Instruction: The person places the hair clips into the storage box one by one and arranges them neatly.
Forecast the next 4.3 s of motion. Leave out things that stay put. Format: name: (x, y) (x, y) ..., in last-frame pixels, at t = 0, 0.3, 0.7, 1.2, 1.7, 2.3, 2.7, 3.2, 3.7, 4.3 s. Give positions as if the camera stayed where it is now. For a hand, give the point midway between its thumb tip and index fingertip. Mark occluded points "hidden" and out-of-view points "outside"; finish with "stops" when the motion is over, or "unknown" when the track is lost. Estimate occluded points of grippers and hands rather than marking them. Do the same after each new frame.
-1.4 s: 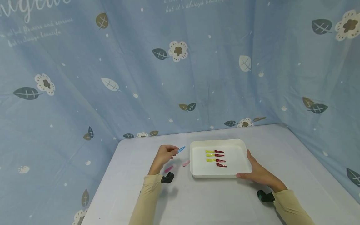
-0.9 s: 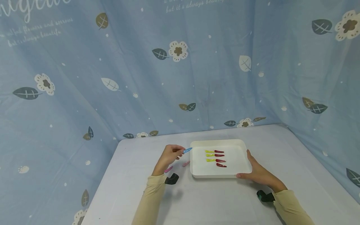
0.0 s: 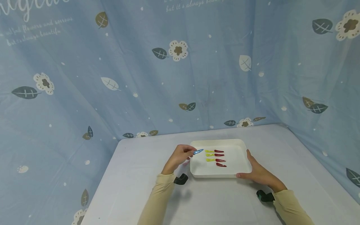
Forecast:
blue hair clip: (198, 152) (201, 152) (204, 154) (208, 158) (210, 160) (210, 162) stops
left hand: (194, 153) (197, 154) (200, 156) (204, 159) (205, 162) (205, 164) (206, 165) (206, 165) (206, 165) (204, 158)

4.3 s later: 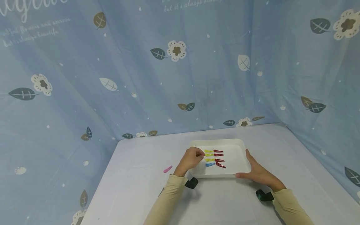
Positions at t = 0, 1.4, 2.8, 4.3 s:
left hand: (203, 158) (178, 154) (182, 165) (176, 160)

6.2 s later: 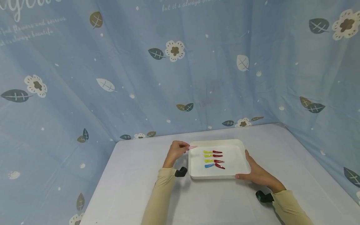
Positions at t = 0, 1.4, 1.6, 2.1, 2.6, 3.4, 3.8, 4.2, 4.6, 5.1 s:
pale pink hair clip: (193, 147) (199, 151) (199, 151) (199, 152) stops
left hand: (188, 148) (193, 151) (194, 151) (194, 151) (194, 152) (194, 154) (194, 154) (194, 154) (194, 153) (192, 148)

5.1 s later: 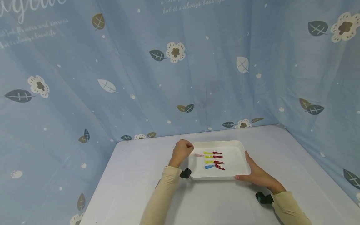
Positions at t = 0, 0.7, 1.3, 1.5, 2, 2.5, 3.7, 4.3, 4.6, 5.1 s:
bright pink hair clip: (166, 171) (166, 171) (166, 171) (166, 171) (166, 171) (167, 170) (169, 169) (171, 166) (172, 164) (177, 160)
left hand: (192, 149) (174, 146) (161, 156) (159, 161) (160, 169) (162, 173) (163, 173) (165, 170) (168, 166) (172, 162)

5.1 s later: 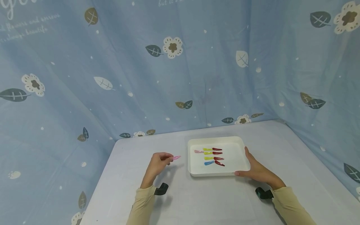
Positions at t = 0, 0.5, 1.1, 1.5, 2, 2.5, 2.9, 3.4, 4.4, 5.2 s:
bright pink hair clip: (175, 157) (180, 154) (186, 150) (191, 150) (194, 150) (196, 151) (198, 152) (198, 152) (199, 154) (199, 156)
left hand: (171, 159) (176, 155) (181, 151) (185, 151) (188, 150) (191, 151) (193, 152) (193, 153) stops

